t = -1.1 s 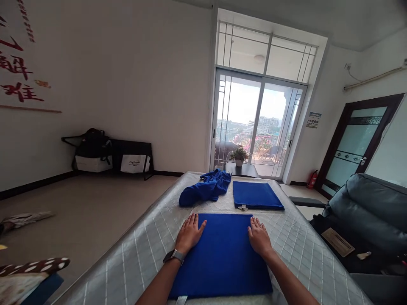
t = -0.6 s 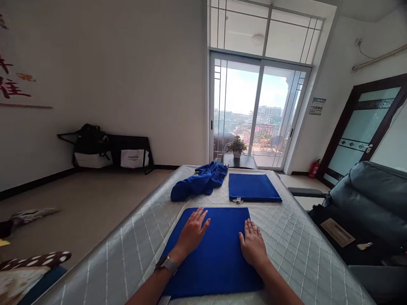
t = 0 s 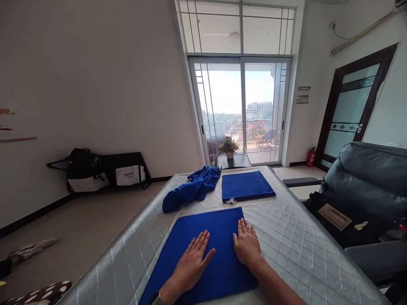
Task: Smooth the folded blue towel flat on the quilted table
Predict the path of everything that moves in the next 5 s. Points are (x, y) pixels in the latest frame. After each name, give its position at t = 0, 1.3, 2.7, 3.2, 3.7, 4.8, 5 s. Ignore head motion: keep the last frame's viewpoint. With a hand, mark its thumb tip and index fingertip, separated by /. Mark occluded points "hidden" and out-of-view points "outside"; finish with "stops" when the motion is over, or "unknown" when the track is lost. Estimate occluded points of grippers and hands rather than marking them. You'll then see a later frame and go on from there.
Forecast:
left hand: (212, 254)/(210, 235) (180, 258)/(177, 240) (176, 277)/(174, 252) (175, 278)/(173, 252) (176, 268)/(174, 249) (186, 235)/(182, 225) (187, 236)/(184, 224)
right hand: (235, 234)/(239, 221) (234, 263)/(240, 243) (234, 262)/(242, 242) (233, 238)/(239, 224) stops

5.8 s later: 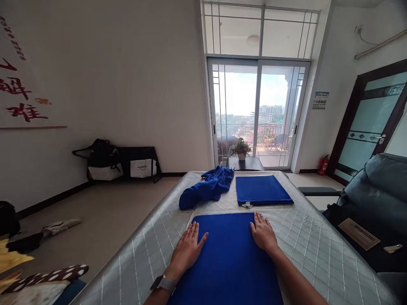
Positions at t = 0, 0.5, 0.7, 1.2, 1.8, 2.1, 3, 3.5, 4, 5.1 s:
right hand: (253, 225)/(257, 214) (256, 225)/(257, 214) (258, 227)/(257, 215) (255, 224)/(257, 214) (254, 224)/(257, 213) (254, 224)/(257, 213) (255, 224)/(256, 213) (255, 224)/(256, 213) (255, 230)/(255, 216) (258, 238)/(258, 224)

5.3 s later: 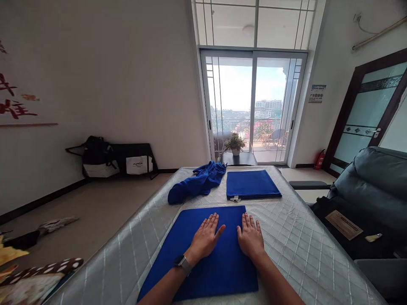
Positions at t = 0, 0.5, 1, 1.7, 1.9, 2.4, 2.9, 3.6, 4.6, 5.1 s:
left hand: (223, 229)/(219, 217) (189, 231)/(183, 219) (189, 231)/(184, 219) (188, 232)/(183, 220) (187, 232)/(183, 221) (235, 251)/(239, 236) (218, 249)/(219, 230) (180, 250)/(179, 232) (181, 251)/(178, 233) (227, 262)/(228, 240)
right hand: (239, 227)/(244, 214) (239, 227)/(243, 215) (238, 228)/(243, 214) (237, 236)/(242, 222) (238, 236)/(242, 222) (239, 238)/(241, 224) (239, 236)/(242, 222) (238, 237)/(242, 223) (234, 251)/(242, 234) (237, 251)/(243, 234)

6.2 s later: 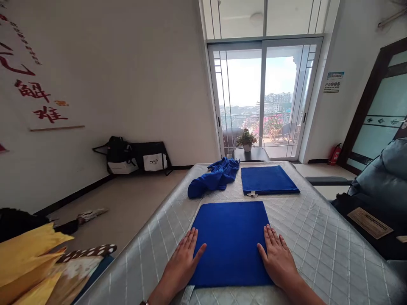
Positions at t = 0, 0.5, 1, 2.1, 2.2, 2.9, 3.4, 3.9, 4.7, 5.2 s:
left hand: (203, 249)/(197, 231) (205, 252)/(202, 234) (202, 249)/(199, 231) (244, 235)/(239, 219) (230, 229)/(224, 215) (210, 222)/(201, 212) (211, 222)/(201, 213) (215, 225)/(207, 212) (255, 216)/(250, 205) (214, 214)/(209, 206)
right hand: (259, 245)/(265, 228) (258, 244)/(264, 228) (258, 229)/(262, 216) (259, 228)/(262, 215) (259, 228)/(262, 215) (258, 229)/(262, 215) (255, 212)/(259, 202) stops

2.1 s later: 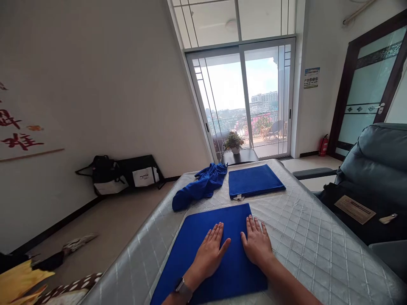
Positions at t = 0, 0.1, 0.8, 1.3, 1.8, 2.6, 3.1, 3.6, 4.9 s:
left hand: (228, 242)/(224, 225) (215, 238)/(209, 224) (194, 233)/(186, 224) (195, 233)/(186, 225) (198, 235)/(192, 223) (239, 220)/(236, 209) (198, 224)/(195, 215) (198, 224)/(193, 216) (207, 226)/(205, 215)
right hand: (243, 232)/(248, 218) (243, 233)/(248, 218) (242, 233)/(248, 218) (240, 215)/(245, 204) (242, 215)/(245, 204) (243, 215)/(245, 204) (242, 215)/(245, 205) (242, 215)/(246, 204) (242, 225)/(246, 212)

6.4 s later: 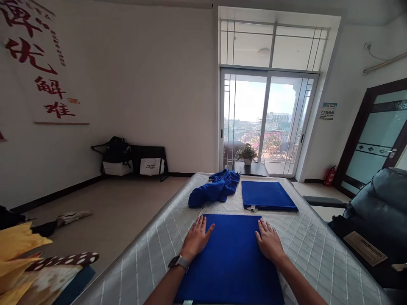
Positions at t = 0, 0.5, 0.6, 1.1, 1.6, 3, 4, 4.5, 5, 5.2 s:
left hand: (212, 227)/(205, 218) (213, 227)/(205, 218) (213, 228)/(207, 217) (210, 227)/(207, 219) (266, 221)/(264, 216) (249, 222)/(242, 214) (217, 218)/(213, 211) stops
right hand: (256, 233)/(258, 221) (256, 225)/(259, 216) (256, 225)/(259, 216) (256, 225)/(259, 216) (258, 227)/(258, 217) (256, 225)/(258, 215) (255, 225)/(258, 215) unknown

